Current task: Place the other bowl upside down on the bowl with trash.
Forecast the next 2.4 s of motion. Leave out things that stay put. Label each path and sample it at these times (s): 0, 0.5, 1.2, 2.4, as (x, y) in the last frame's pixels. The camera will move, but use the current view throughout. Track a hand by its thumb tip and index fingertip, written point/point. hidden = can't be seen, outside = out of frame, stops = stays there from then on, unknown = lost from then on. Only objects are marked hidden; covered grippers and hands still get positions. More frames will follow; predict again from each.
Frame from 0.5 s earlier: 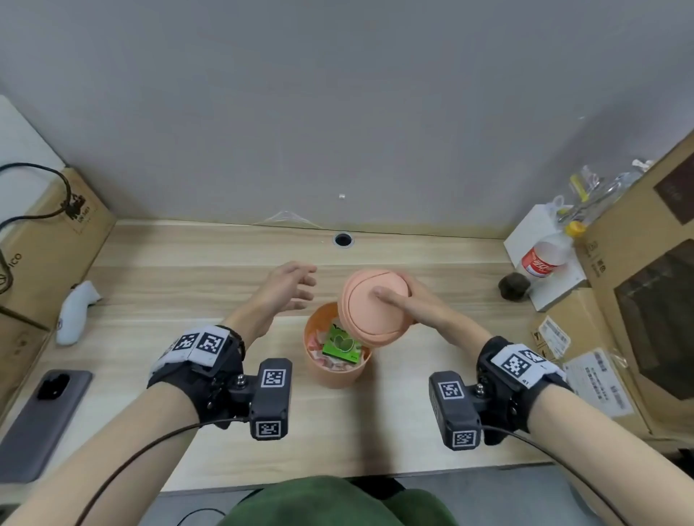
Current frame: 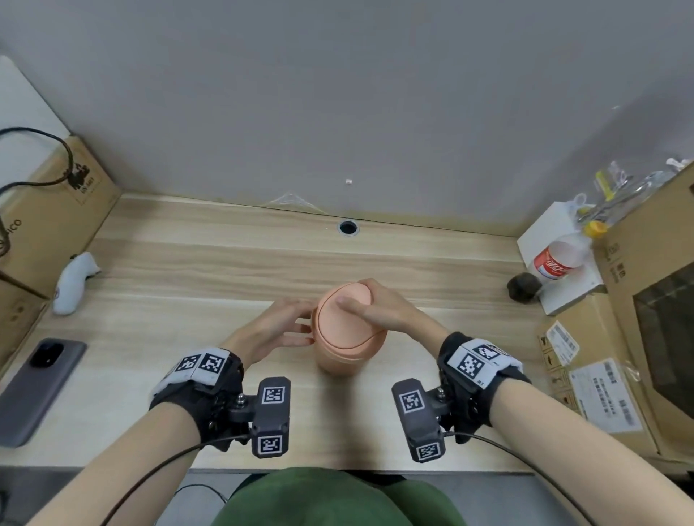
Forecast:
round pink lid: (349, 320) (351, 321) (351, 320) (356, 245)
small peach trash bowl: (343, 356) (343, 356) (343, 356) (372, 218)
left hand: (325, 301)/(332, 309) (320, 318)/(327, 305) (320, 318)/(326, 302) (359, 279)/(347, 217)
right hand: (337, 297)/(356, 287) (329, 301)/(354, 285) (330, 302)/(350, 285) (363, 238)/(363, 221)

